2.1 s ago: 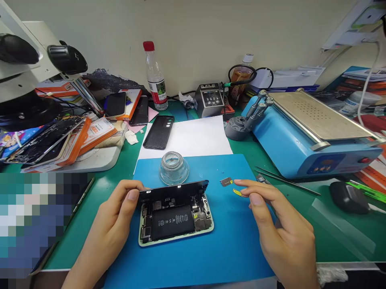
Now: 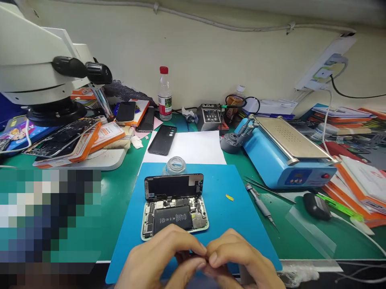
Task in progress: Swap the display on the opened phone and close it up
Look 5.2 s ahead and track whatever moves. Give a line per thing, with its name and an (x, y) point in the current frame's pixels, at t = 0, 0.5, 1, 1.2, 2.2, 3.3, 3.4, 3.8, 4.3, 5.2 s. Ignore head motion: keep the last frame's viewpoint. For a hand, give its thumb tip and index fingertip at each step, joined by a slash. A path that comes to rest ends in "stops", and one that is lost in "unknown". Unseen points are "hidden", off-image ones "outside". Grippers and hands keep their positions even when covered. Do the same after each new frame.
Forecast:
small metal connector cover plate: (209, 197) (199, 202) (199, 203) (199, 203) hidden (192, 199) stops

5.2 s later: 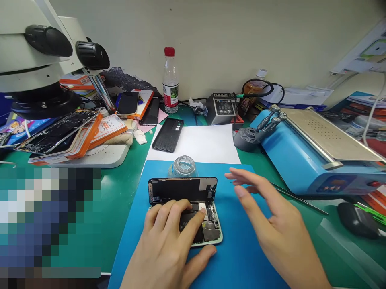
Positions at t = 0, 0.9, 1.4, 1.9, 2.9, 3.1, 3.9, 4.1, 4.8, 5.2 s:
gray precision screwdriver: hidden (311, 198) (261, 181) (263, 186) (227, 206) (227, 206) (227, 206) (227, 207) (222, 211) (218, 212)
left hand: (211, 239)/(205, 211) (214, 244)/(207, 215) (204, 237)/(205, 213) (190, 222)/(205, 213) (190, 219)/(204, 211) (190, 219)/(204, 211) (193, 220)/(204, 211) (195, 222)/(204, 211) (207, 232)/(204, 209) (208, 234)/(203, 207)
right hand: (240, 185)/(232, 173) (302, 201)/(296, 195) (267, 179)/(262, 169) (268, 179)/(267, 165) (225, 203)/(237, 179) (224, 203)/(235, 179) (226, 203)/(237, 178) (226, 203)/(238, 178) (215, 212)/(225, 192) (212, 211)/(220, 192)

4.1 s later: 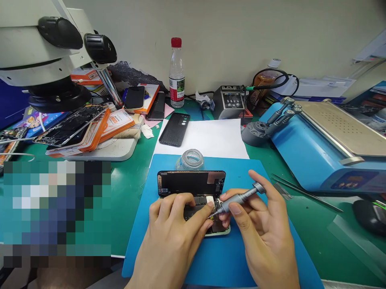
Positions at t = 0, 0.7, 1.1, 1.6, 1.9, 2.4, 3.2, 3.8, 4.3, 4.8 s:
gray precision screwdriver: (237, 200) (232, 204) (227, 205) (220, 204) (219, 205) (219, 208) (223, 209) (294, 208) (278, 178) (269, 180)
left hand: (204, 214)/(212, 204) (216, 224)/(212, 202) (216, 226)/(212, 200) (216, 226)/(210, 200) (216, 229)/(209, 202) (216, 227)/(210, 202) (215, 225)/(211, 203) (215, 231)/(210, 213) (220, 236)/(214, 217) (212, 228)/(214, 216)
right hand: (236, 197)/(249, 172) (224, 205)/(235, 186) (220, 204)/(230, 185) (222, 212)/(229, 191) (227, 204)/(231, 190) (231, 212)/(227, 195) (230, 206)/(231, 194) (295, 203)/(316, 181) (284, 180)/(293, 161) (271, 181)/(273, 164)

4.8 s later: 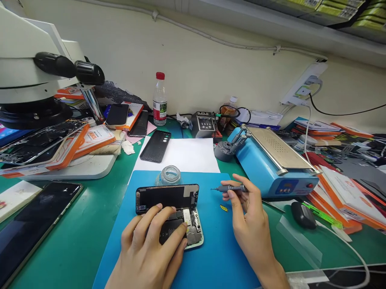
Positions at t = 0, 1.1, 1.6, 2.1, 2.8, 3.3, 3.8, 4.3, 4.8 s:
gray precision screwdriver: (230, 189) (204, 208) (203, 211) (203, 213) (201, 213) stops
left hand: (186, 237)/(188, 226) (178, 235)/(191, 222) (178, 242)/(190, 225) (179, 242)/(190, 223) (178, 244)/(191, 227) (179, 245)/(191, 229) stops
right hand: (231, 189)/(232, 175) (211, 197)/(212, 184) (210, 197)/(211, 184) (213, 202)/(205, 198) (208, 202)/(207, 185) (207, 199)/(204, 185) (207, 200)/(206, 184) (204, 198)/(204, 182) (204, 199)/(204, 182)

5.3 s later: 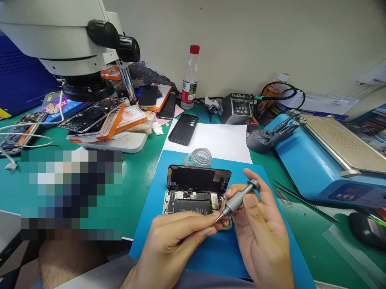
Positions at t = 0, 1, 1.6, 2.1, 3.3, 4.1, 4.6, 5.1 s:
gray precision screwdriver: (237, 201) (257, 205) (239, 196) (235, 196) (237, 195) (232, 197) (234, 196) (237, 196)
left hand: (211, 229)/(230, 217) (210, 223)/(226, 212) (181, 206)/(198, 223) (185, 201)/(199, 222) (193, 206)/(204, 225) unknown
right hand: (248, 188)/(245, 171) (269, 190)/(268, 172) (237, 195)/(247, 176) (233, 197)/(247, 178) (237, 197)/(248, 175) (239, 201)/(244, 182) (243, 199)/(247, 180) (245, 198)/(249, 179)

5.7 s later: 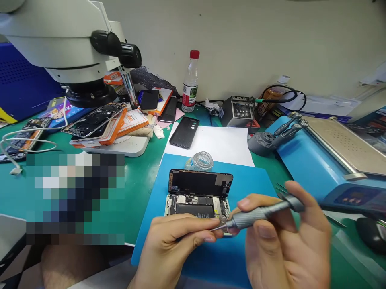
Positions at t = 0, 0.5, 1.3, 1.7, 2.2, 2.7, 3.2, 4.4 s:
gray precision screwdriver: (256, 215) (248, 210) (249, 210) (249, 211) (251, 212) (249, 211) (249, 209) (226, 186)
left hand: (217, 228)/(225, 222) (217, 237)/(227, 222) (211, 234)/(229, 220) (212, 236)/(230, 225) (212, 235)/(230, 221) (211, 239)/(232, 223) (214, 239)/(234, 222) unknown
right hand: (265, 211)/(299, 179) (255, 203)/(271, 180) (257, 204)/(272, 181) (256, 204)/(270, 180) (258, 207)/(274, 181) (255, 202)/(267, 178) (261, 198)/(268, 175) (228, 191)/(234, 167)

